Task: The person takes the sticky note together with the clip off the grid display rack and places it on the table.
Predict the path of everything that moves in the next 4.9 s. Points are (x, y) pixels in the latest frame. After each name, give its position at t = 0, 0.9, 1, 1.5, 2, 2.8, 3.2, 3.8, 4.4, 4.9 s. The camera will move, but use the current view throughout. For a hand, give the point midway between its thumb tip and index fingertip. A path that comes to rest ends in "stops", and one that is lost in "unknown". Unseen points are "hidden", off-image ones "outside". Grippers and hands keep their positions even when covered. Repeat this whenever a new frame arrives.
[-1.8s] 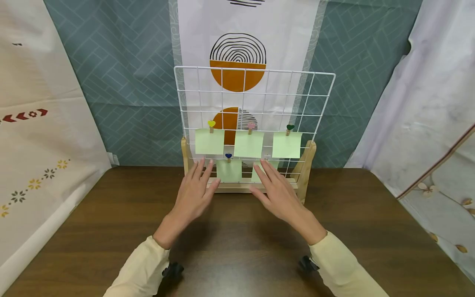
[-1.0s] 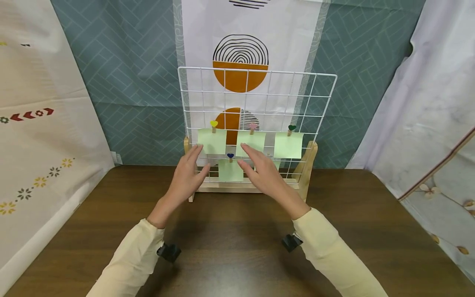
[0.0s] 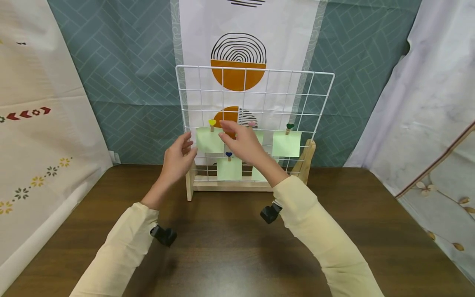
light green sticky note: (210, 140) (210, 140) (210, 140) (210, 140) (210, 140) (210, 141) (211, 142) (209, 143) (207, 159) (203, 177)
yellow heart clip: (212, 125) (212, 125) (212, 125) (211, 125) (212, 125) (210, 123) (211, 120) (224, 126) (239, 145) (254, 162)
left hand: (191, 139) (194, 135) (194, 135) (193, 134) (195, 135) (196, 133) (196, 135) (194, 138) (192, 154) (188, 170)
right hand: (217, 127) (210, 120) (210, 120) (209, 119) (207, 121) (207, 119) (207, 115) (220, 124) (236, 142) (250, 159)

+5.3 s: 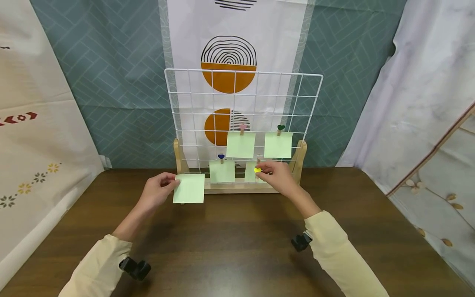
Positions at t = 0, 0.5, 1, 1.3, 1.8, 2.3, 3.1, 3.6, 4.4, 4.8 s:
light green sticky note: (189, 188) (178, 202) (169, 208) (163, 212) (161, 216) (162, 217) (158, 218) stops
yellow heart clip: (258, 173) (276, 185) (292, 196) (301, 200) (306, 204) stops
left hand: (175, 181) (166, 197) (158, 202) (152, 205) (149, 208) (150, 207) (150, 200) (156, 192) (173, 165) (192, 154)
right hand: (254, 172) (273, 183) (290, 193) (298, 197) (304, 202) (305, 203) (306, 194) (306, 179) (283, 164) (273, 154)

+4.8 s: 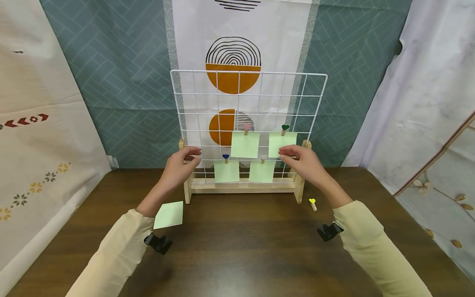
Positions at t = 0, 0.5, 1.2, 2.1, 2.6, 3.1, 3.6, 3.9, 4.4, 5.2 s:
light green sticky note: (245, 144) (245, 144) (245, 144) (246, 145) (245, 145) (246, 145) (244, 147) (241, 153) (234, 166) (224, 190)
pink heart clip: (246, 129) (246, 129) (246, 129) (247, 129) (246, 129) (247, 128) (251, 126) (256, 129) (268, 141) (289, 164)
left hand: (197, 154) (216, 145) (227, 141) (231, 138) (231, 138) (231, 138) (229, 140) (224, 146) (218, 160) (208, 185)
right hand: (278, 154) (262, 140) (250, 127) (242, 123) (242, 125) (244, 125) (247, 122) (252, 126) (264, 139) (285, 162)

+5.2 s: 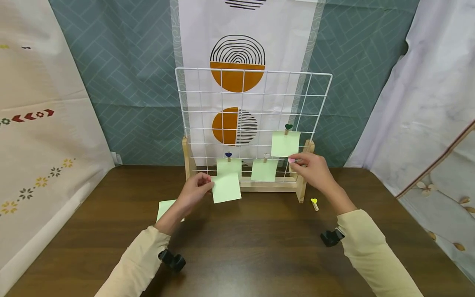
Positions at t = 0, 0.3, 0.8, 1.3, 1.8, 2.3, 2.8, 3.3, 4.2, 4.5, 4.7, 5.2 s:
light green sticky note: (226, 188) (218, 194) (210, 202) (208, 205) (205, 208) (205, 209) stops
pink heart clip: (292, 163) (300, 174) (315, 188) (323, 198) (323, 203) stops
left hand: (210, 183) (203, 190) (196, 197) (194, 201) (191, 203) (191, 203) (191, 203) (190, 202) (191, 201) (200, 197) (207, 192) (225, 174)
right hand: (288, 161) (297, 171) (313, 185) (321, 197) (320, 201) (320, 202) (319, 202) (321, 200) (318, 184) (319, 170) (318, 161) (311, 145)

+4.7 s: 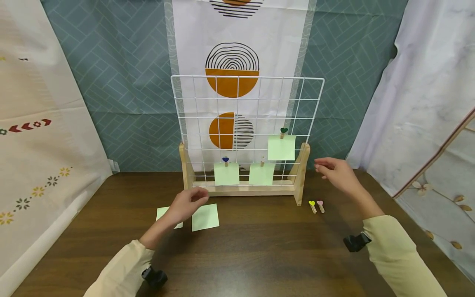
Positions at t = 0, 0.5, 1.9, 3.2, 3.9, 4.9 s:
light green sticky note: (281, 148) (281, 148) (281, 148) (281, 149) (279, 152) (262, 173)
dark green heart clip: (284, 133) (284, 133) (284, 133) (282, 132) (284, 129) (293, 152)
left hand: (205, 197) (222, 179) (263, 150) (268, 148) (266, 151) (247, 175)
right hand: (314, 164) (307, 148) (282, 128) (280, 128) (283, 124) (291, 147)

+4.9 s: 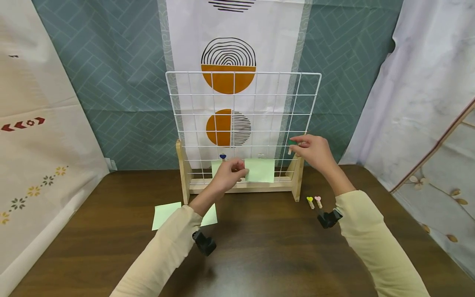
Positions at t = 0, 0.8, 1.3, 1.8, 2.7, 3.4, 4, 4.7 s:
light green sticky note: (260, 170) (246, 190) (241, 200) (237, 204) (234, 210) stops
dark green heart clip: (291, 148) (306, 165) (317, 181) (325, 193) (326, 201) stops
left hand: (245, 172) (232, 193) (228, 202) (224, 205) (220, 211) (218, 212) (211, 207) (199, 188)
right hand: (289, 143) (304, 161) (316, 178) (323, 191) (324, 199) (324, 199) (324, 193) (304, 182)

